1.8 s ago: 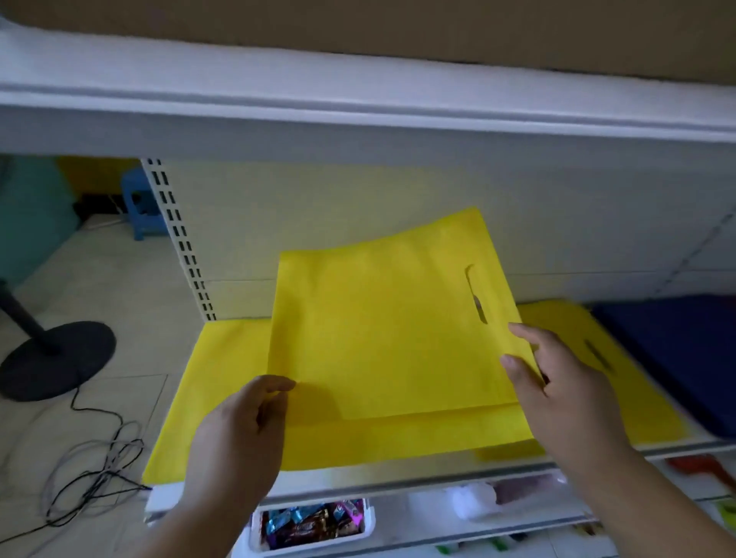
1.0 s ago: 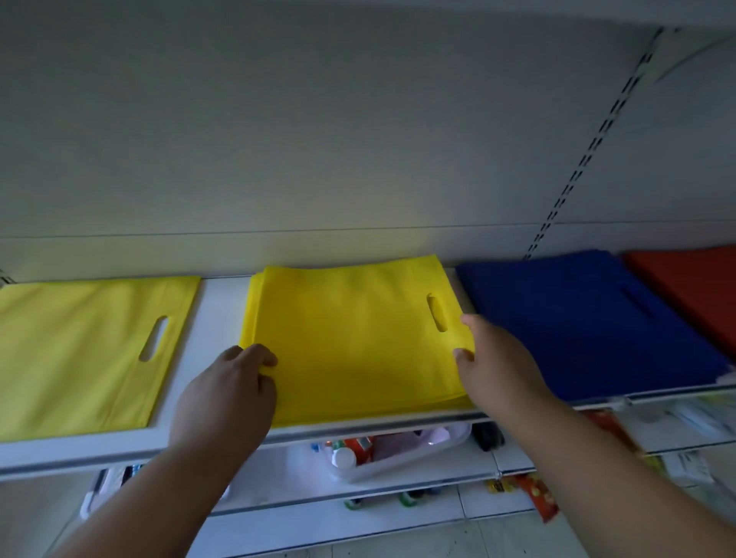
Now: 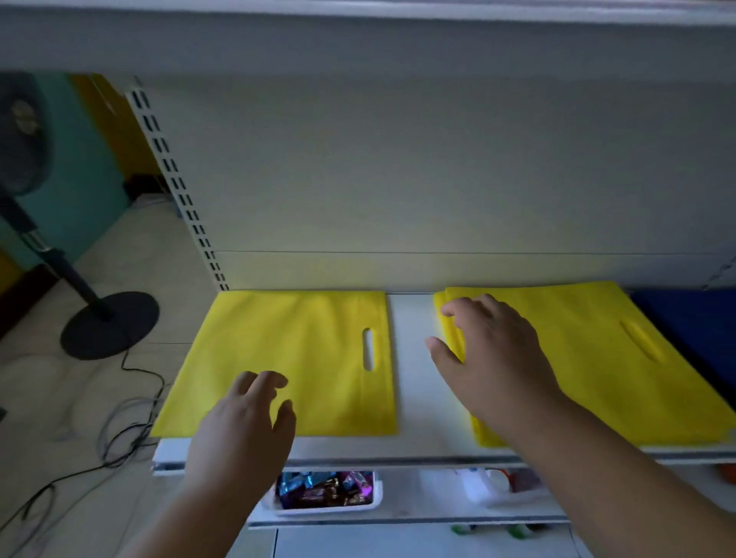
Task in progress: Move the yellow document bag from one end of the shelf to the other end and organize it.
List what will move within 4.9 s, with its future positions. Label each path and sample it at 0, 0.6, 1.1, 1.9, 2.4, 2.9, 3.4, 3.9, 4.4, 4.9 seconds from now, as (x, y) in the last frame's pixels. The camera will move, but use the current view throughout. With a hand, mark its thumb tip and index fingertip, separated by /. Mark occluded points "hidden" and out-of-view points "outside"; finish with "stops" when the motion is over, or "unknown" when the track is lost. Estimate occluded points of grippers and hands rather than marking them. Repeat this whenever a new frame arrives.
yellow document bag: (293, 359) (269, 360) (236, 365) (518, 326) (585, 356) (560, 357) (540, 357) (547, 354) (543, 354) (534, 351)
left hand: (288, 397)/(284, 380) (168, 397)/(167, 374) (127, 388)/(145, 374) (392, 360)/(409, 354) (486, 385)/(485, 367) (492, 412)/(457, 375) (493, 425)/(451, 366) (496, 439)/(463, 381) (504, 436)/(471, 369) (499, 431)/(478, 370)
right hand: (432, 344)/(447, 320) (347, 398)/(387, 378) (320, 367)/(334, 322) (671, 344)/(665, 313) (699, 377)/(698, 325) (661, 386)/(670, 354) (634, 436)/(639, 357) (642, 431)/(631, 358) (633, 428)/(623, 368) (619, 446)/(613, 406)

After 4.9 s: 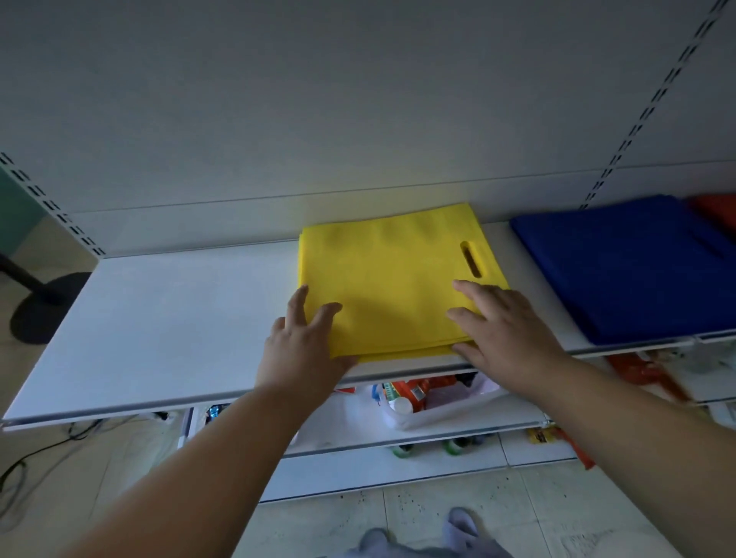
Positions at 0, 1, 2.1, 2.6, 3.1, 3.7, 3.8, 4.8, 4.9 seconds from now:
left hand: (353, 358)/(336, 305) (314, 322)/(312, 318) (302, 330)/(307, 314) (341, 358)/(296, 294) (338, 348)/(294, 291) (331, 360)/(304, 297) (325, 358)/(304, 299) (334, 370)/(314, 300) (329, 361)/(310, 297)
right hand: (465, 360)/(462, 325) (457, 345)/(454, 313) (465, 336)/(488, 285) (474, 344)/(498, 275) (472, 335)/(505, 268) (480, 345)/(498, 267) (485, 347)/(496, 265) (471, 344)/(488, 274) (472, 340)/(489, 273)

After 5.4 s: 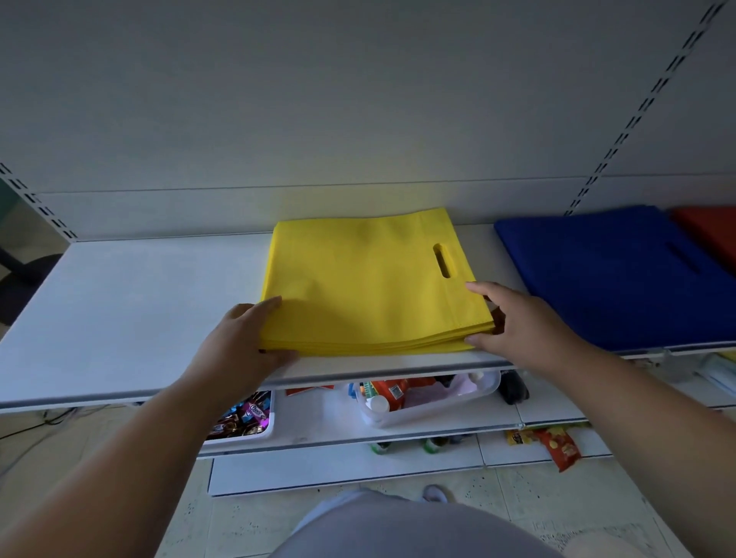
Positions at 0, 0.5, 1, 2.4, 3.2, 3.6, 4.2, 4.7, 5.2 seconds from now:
yellow document bag: (368, 280) (368, 279) (364, 281) (354, 279) (347, 282) (352, 281) (359, 273) (347, 274) (342, 272)
left hand: (294, 351)/(276, 296) (300, 360)/(273, 290) (297, 348)/(282, 308) (262, 314)/(267, 296) (256, 285)/(249, 270) (272, 304)/(259, 284) (266, 286)/(267, 286) (265, 298)/(260, 303) (262, 291)/(265, 302)
right hand: (465, 338)/(465, 279) (466, 338)/(468, 281) (473, 344)/(476, 277) (427, 282)/(434, 278) (432, 288)/(457, 265) (417, 348)/(424, 283) (323, 334)/(331, 315) (314, 344)/(318, 328) (316, 327)/(314, 321)

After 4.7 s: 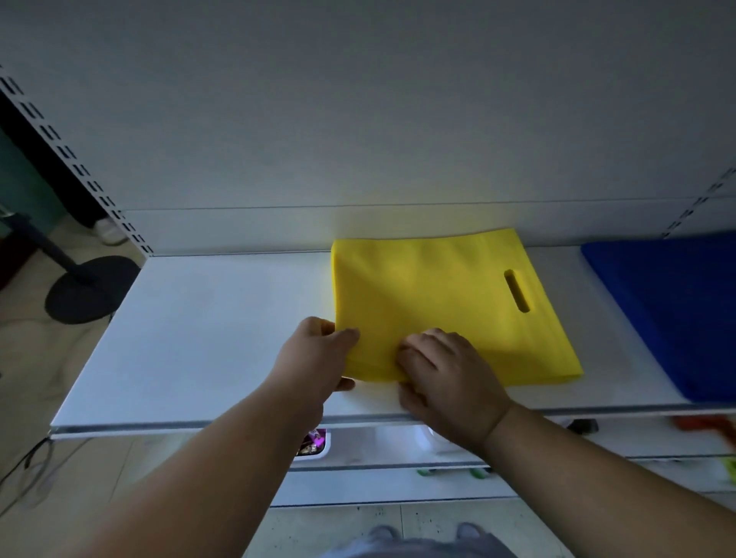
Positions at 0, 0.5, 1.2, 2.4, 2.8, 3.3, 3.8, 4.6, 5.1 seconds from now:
left hand: (354, 328)/(346, 332) (352, 322)/(352, 332) (338, 353)/(346, 346) (353, 274)/(331, 260) (359, 309)/(338, 287) (349, 331)/(338, 303) (354, 400)/(336, 335) (359, 384)/(337, 320) (342, 267)/(327, 261)
right hand: (404, 380)/(407, 361) (407, 361)/(403, 354) (520, 373)/(536, 297) (556, 256)/(532, 256) (569, 294)/(544, 280) (516, 372)/(543, 303) (536, 388)/(548, 321) (527, 352)/(538, 300) (550, 249)/(524, 253)

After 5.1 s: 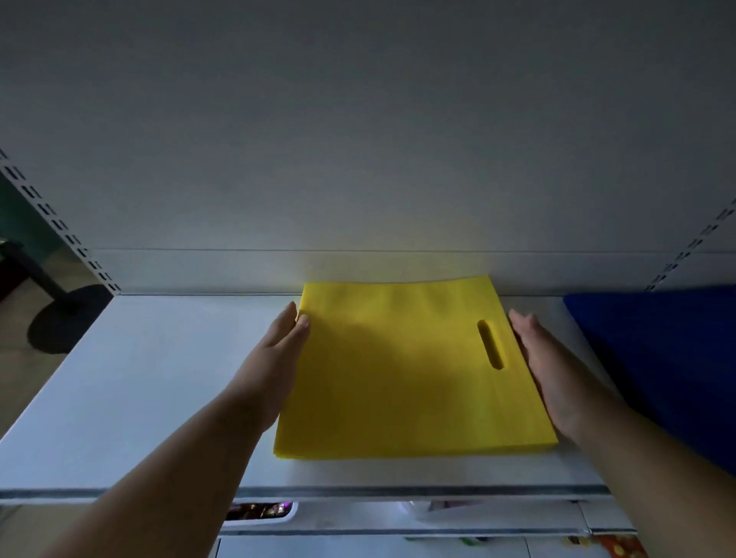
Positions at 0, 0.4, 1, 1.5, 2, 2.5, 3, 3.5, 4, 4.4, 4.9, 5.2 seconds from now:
left hand: (307, 316)/(297, 307) (297, 291)/(299, 290) (290, 324)/(288, 307) (283, 398)/(278, 363) (286, 423)/(275, 392) (280, 395)/(268, 377) (304, 401)/(271, 387) (301, 390)/(294, 401) (276, 410)/(290, 399) (313, 415)/(311, 402) (320, 452)/(310, 411) (322, 454)/(304, 431)
right hand: (522, 305)/(501, 305) (511, 273)/(489, 279) (530, 323)/(507, 309) (530, 392)/(532, 352) (497, 435)/(517, 377) (406, 468)/(425, 429) (372, 454)/(394, 437) (348, 452)/(374, 427) (457, 440)/(465, 395) (490, 451)/(520, 367) (508, 455)/(528, 366) (509, 450)/(520, 371)

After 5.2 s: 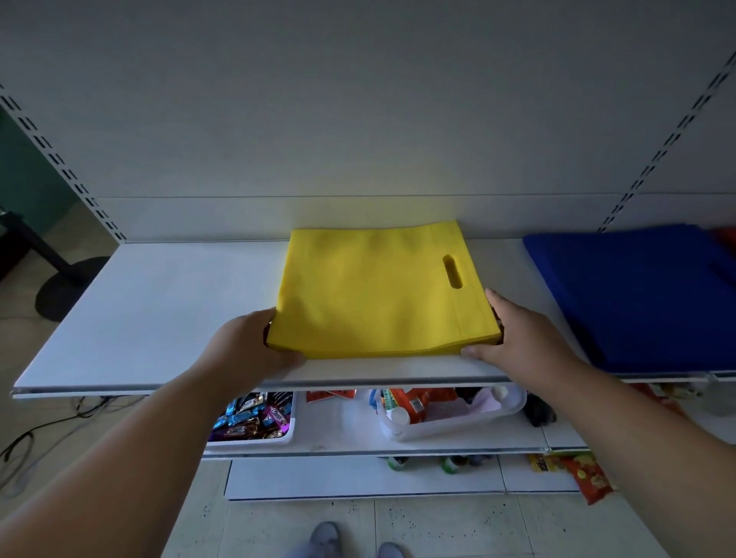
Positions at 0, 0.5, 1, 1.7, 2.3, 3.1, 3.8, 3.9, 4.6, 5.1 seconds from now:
left hand: (305, 356)/(290, 339) (301, 353)/(295, 335) (295, 283)/(290, 291) (281, 271)/(301, 268) (295, 247)/(291, 243) (296, 221)/(308, 239) (285, 302)/(281, 279) (291, 309)/(277, 284) (294, 303)/(283, 284) (304, 344)/(279, 304)
right hand: (458, 349)/(472, 290) (456, 337)/(472, 306) (463, 261)/(469, 264) (462, 256)/(462, 253) (490, 216)/(459, 235) (474, 198)/(449, 221) (446, 327)/(473, 279) (450, 343)/(473, 285) (462, 319)/(482, 286) (454, 354)/(474, 296)

